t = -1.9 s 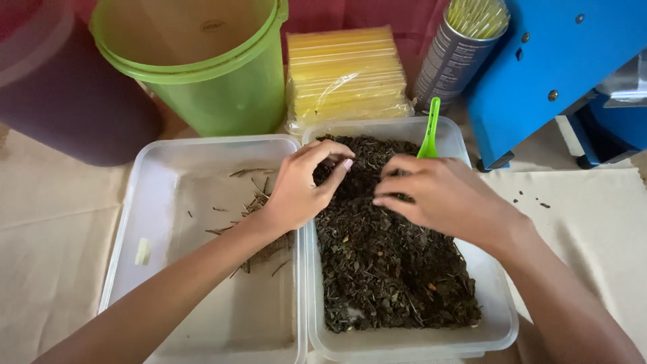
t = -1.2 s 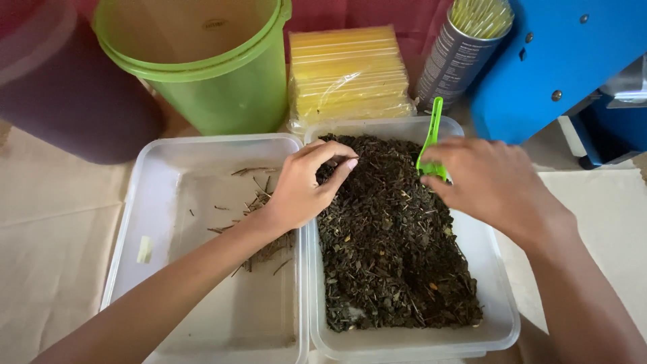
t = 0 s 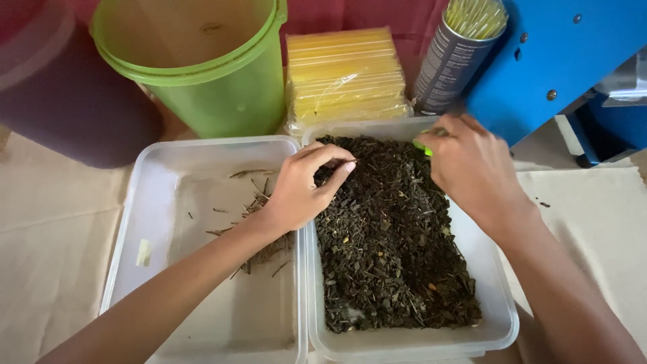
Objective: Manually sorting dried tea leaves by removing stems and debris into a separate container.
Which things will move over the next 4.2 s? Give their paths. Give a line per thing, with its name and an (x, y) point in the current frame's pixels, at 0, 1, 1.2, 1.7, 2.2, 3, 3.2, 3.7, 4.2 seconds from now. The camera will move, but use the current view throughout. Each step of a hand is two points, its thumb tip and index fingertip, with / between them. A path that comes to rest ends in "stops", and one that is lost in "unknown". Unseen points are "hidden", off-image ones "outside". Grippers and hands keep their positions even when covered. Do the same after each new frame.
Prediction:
green plastic scoop: (425, 148) (403, 151) (390, 169) (419, 142) (416, 169) (401, 155) (414, 163) (412, 139) (412, 139)
small bunch of tea stems: (355, 160) (350, 156) (350, 156) (351, 156) (352, 158) (350, 158) (351, 157) (345, 151) (347, 151)
left hand: (349, 163)/(355, 160) (347, 158)/(351, 154) (347, 162)/(351, 154) (349, 161)/(353, 157) (349, 163)/(353, 160) (349, 162)/(353, 155) (349, 161)/(353, 159) (342, 154)/(347, 149) (343, 156)/(348, 151)
right hand: (439, 143)/(424, 144) (407, 159)/(395, 156) (394, 178)/(383, 165) (438, 144)/(422, 144) (413, 185)/(417, 171) (399, 147)/(394, 116) (411, 148)/(404, 116) (374, 207)/(347, 202) (382, 222)/(365, 226)

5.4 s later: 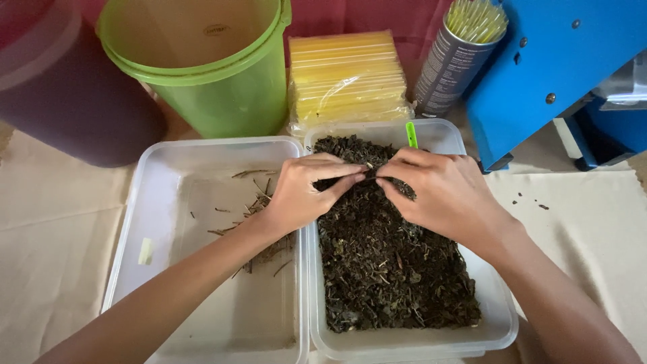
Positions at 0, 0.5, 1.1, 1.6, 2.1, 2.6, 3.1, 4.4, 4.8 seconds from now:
green plastic scoop: (412, 140) (412, 140) (412, 140) (412, 140) (412, 140) (412, 140) (412, 140) (422, 165) (398, 163)
small bunch of tea stems: (368, 174) (362, 163) (359, 163) (366, 168) (364, 169) (365, 165) (365, 171) (362, 165) (360, 161)
left hand: (361, 176)/(365, 167) (350, 168)/(358, 154) (349, 167)/(358, 154) (352, 172)/(363, 157) (353, 176)/(363, 161) (351, 170)/(361, 157) (357, 174)/(367, 170) (348, 170)/(358, 163) (352, 165)/(358, 160)
right hand: (386, 175)/(381, 176) (371, 179)/(381, 168) (373, 178)/(369, 170) (381, 169)/(372, 163) (381, 167)/(368, 163) (388, 170)/(381, 165) (378, 173)/(370, 174) (414, 141)/(424, 123) (392, 151)/(440, 122)

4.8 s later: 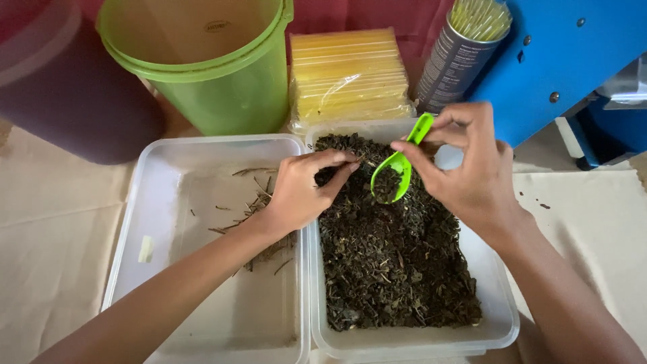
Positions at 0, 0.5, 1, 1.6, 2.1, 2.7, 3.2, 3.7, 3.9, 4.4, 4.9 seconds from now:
green plastic scoop: (400, 162) (428, 146) (423, 150) (438, 186) (444, 234) (435, 255) (423, 147) (416, 135) (414, 139) (408, 143) (432, 182)
small bunch of tea stems: (362, 160) (360, 159) (361, 161) (361, 161) (362, 163) (362, 163) (363, 163) (362, 172) stops
left hand: (353, 164)/(360, 158) (354, 166)/(358, 158) (347, 167)/(358, 161) (355, 168)/(358, 159) (357, 167)/(360, 160) (357, 169)/(359, 161) (356, 168)/(359, 161) (357, 177)/(361, 172) stops
right hand: (394, 150)/(443, 121) (414, 132)/(431, 107) (427, 134)/(418, 133) (439, 174)/(421, 162) (427, 238)/(433, 229) (420, 223)/(416, 224) (441, 120)/(443, 117) (434, 117)/(441, 106) (429, 125)/(434, 109) (421, 136)/(428, 111) (425, 141)/(421, 109)

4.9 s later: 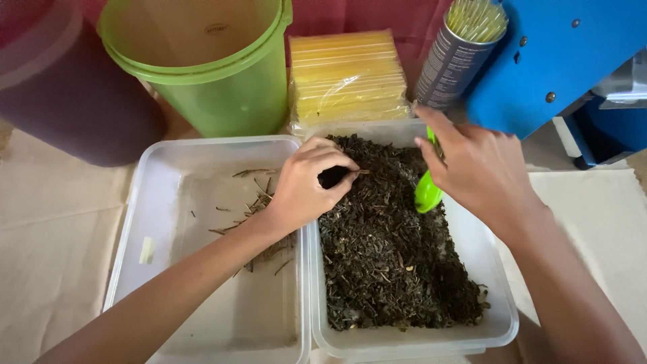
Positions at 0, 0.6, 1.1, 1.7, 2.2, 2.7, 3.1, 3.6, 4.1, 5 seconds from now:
green plastic scoop: (431, 180) hidden hidden hidden (412, 205) (412, 205) (433, 195) (445, 202) (457, 241) (436, 145)
small bunch of tea stems: (361, 172) (366, 168) (372, 169) (353, 181) (290, 205) hidden hidden hidden hidden hidden
left hand: (356, 174)/(358, 170) (359, 171)/(364, 163) (365, 173)/(358, 167) (354, 190)/(349, 183) (289, 215)/(285, 206) (305, 208)/(308, 192) (348, 202)/(351, 189) (371, 167)/(376, 157) (369, 179)/(378, 166) (363, 171)/(372, 168)
right hand: (423, 140)/(419, 109) (375, 176)/(369, 162) (383, 168)/(383, 165) (360, 185)/(358, 179) (300, 206)/(301, 204) (377, 163)/(381, 155) (465, 170)/(424, 158) (443, 181)/(440, 185) (445, 244)/(453, 238) (422, 131)/(424, 133)

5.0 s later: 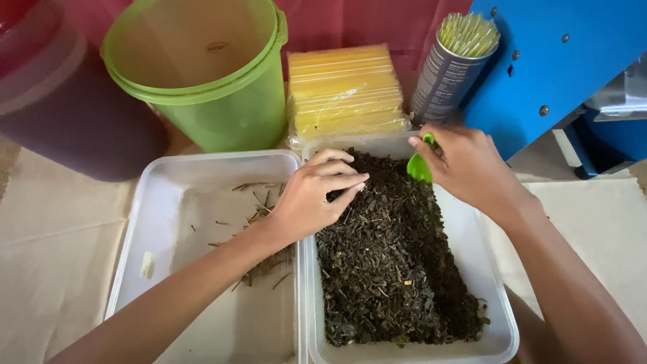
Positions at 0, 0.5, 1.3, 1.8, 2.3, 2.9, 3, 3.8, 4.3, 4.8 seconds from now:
green plastic scoop: (421, 162) (409, 172) (421, 163) (420, 169) (415, 233) (399, 186) (405, 199) (425, 321) (395, 294) (386, 223)
left hand: (356, 184)/(365, 181) (356, 187)/(362, 184) (352, 178)/(363, 175) (353, 178)/(361, 164) (348, 177)/(359, 160) (349, 171)/(356, 168) (348, 172)/(355, 169) (352, 176)/(359, 168) (351, 176)/(359, 169) (344, 173)/(357, 169)
right hand: (415, 144)/(417, 145) (397, 163)/(402, 181) (426, 135)/(427, 156) (420, 153)/(416, 151) (387, 210)/(384, 205) (397, 160)/(387, 158) (405, 168)/(392, 165) (400, 327)/(409, 320) (390, 304)/(387, 297) (386, 211)/(381, 204)

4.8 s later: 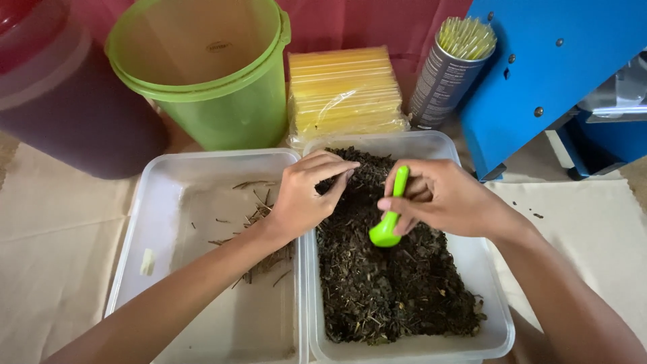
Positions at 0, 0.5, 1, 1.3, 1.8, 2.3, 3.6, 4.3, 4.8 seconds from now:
green plastic scoop: (390, 214) (395, 240) (357, 315) (355, 282) (363, 253) (391, 202) (443, 189) (422, 168) (422, 168)
left hand: (345, 171)/(358, 166) (349, 176)/(361, 166) (351, 173)/(359, 165) (350, 173)/(360, 165) (351, 174)/(360, 164) (348, 174)/(359, 166) (359, 180)/(360, 177) (356, 179)/(359, 174) (352, 176)/(358, 175)
right hand: (386, 208)/(381, 202) (403, 229)/(387, 229) (360, 307)/(350, 319) (368, 278)/(348, 282) (379, 248)/(358, 251) (410, 206)/(388, 199) (452, 181)/(440, 186) (385, 234)/(373, 222) (383, 212)/(378, 207)

